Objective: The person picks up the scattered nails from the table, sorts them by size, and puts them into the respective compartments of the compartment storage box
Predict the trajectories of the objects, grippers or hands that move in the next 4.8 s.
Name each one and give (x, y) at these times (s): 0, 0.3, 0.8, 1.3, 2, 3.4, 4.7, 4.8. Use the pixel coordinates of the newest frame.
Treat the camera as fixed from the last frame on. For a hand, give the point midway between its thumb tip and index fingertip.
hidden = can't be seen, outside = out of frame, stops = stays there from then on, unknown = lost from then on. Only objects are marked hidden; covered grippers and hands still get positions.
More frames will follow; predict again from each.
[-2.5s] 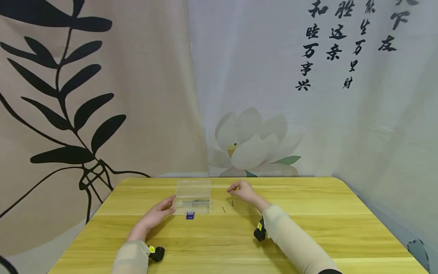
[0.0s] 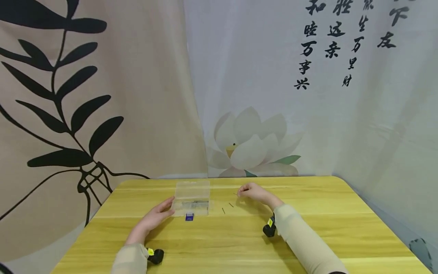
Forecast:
small dark nail: (238, 196) (237, 193) (234, 189) (232, 190) (216, 197) (204, 204) hidden hidden
right hand: (234, 195) (233, 192) (233, 190) (228, 191) (211, 197) (200, 205) (228, 201) (228, 202)

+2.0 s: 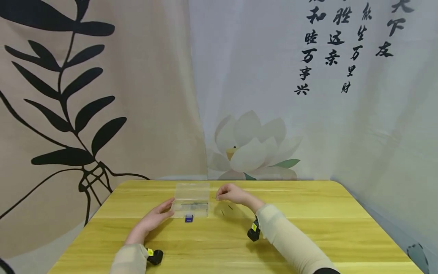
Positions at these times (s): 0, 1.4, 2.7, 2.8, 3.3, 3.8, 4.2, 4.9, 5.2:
small dark nail: (217, 198) (205, 205) hidden hidden hidden hidden hidden hidden hidden
right hand: (212, 198) (201, 206) (229, 203) (229, 204) (228, 210) (227, 210) (227, 210) (229, 209) (231, 200)

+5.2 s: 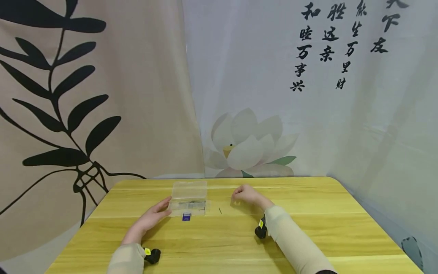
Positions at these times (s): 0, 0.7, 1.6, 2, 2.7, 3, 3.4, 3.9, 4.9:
small dark nail: (232, 199) (228, 191) (224, 191) (216, 198) (206, 205) (205, 205) hidden hidden hidden
right hand: (228, 198) (224, 191) (219, 192) (211, 197) (202, 202) (200, 205) (201, 204) (212, 201) (215, 209)

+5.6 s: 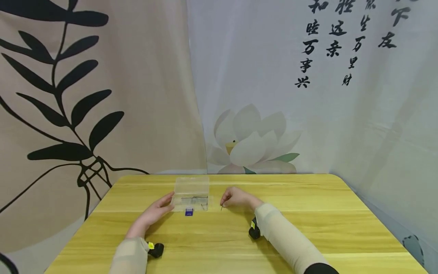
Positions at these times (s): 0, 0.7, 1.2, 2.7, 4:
small dark nail: (222, 208) (225, 200) (226, 191) (207, 195) hidden
right hand: (218, 204) (223, 198) (223, 190) (204, 193) (223, 191)

